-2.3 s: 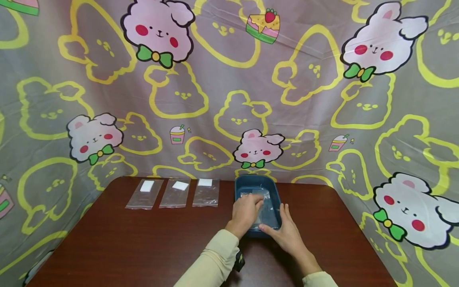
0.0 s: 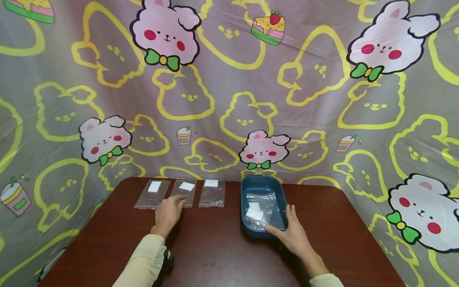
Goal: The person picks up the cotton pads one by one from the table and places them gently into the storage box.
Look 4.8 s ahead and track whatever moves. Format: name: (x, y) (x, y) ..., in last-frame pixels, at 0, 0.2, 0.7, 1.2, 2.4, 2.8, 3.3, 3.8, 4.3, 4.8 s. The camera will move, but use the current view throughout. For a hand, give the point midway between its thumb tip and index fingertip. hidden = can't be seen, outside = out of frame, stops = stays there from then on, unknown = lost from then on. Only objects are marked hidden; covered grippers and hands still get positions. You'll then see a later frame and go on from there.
left hand: (184, 199) (176, 199) (162, 195) (156, 194) (151, 197) (150, 199) (149, 201) (149, 200) (147, 199) (143, 192)

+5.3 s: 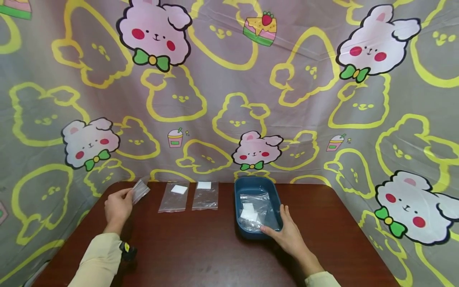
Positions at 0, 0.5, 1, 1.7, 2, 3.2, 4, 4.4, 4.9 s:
clear bag with white cotton pad: (140, 191) (139, 187) (141, 187) (152, 188) (171, 189) (248, 188) (258, 193) (262, 205) (263, 212)
left hand: (130, 190) (129, 187) (131, 186) (144, 189) (163, 189) (242, 184) (253, 187) (259, 199) (259, 200)

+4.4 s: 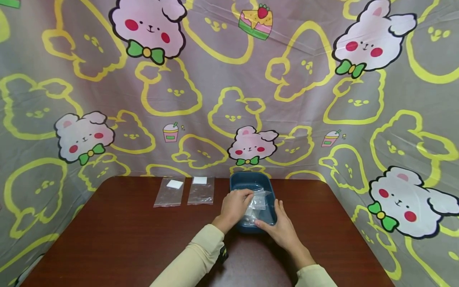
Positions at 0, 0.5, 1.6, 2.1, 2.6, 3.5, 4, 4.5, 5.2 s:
left hand: (254, 194) (254, 195) (205, 188) (180, 186) (174, 189) (173, 196) (172, 198) (171, 200) (168, 198)

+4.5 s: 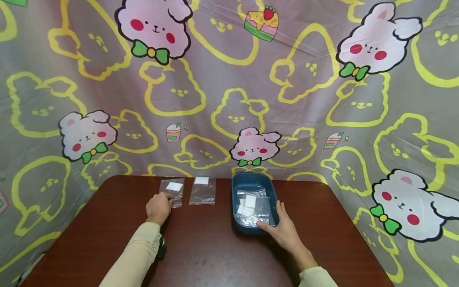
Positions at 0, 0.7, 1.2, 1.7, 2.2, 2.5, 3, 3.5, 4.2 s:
clear bag with white cotton pad: (171, 192) (170, 193) (171, 187) (171, 179) (169, 175) (169, 176) (187, 175) (218, 177) (247, 179)
left hand: (173, 200) (170, 198) (167, 187) (164, 177) (162, 174) (162, 175) (181, 174) (212, 175) (242, 176)

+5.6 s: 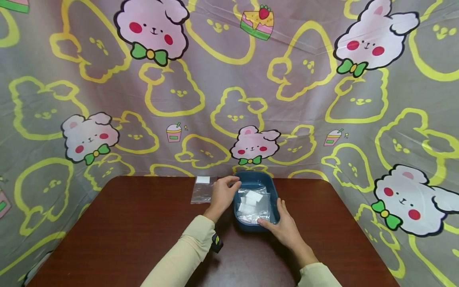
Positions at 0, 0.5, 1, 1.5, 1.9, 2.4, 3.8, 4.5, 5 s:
clear bag with white cotton pad: (203, 190) (203, 190) (203, 190) (203, 190) (207, 187) (207, 187) (207, 183) (217, 176) (225, 176)
left hand: (240, 180) (227, 182) (214, 188) (213, 188) (211, 191) (210, 193) (203, 179) (209, 171) (216, 171)

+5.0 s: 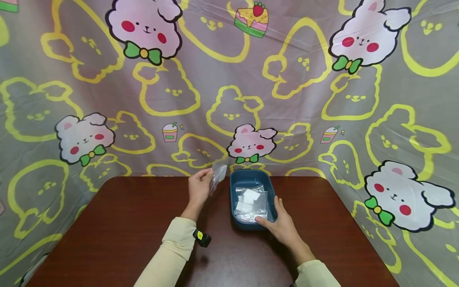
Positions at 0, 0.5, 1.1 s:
clear bag with white cotton pad: (218, 175) (238, 177) (252, 177)
left hand: (213, 170) (234, 172) (249, 169)

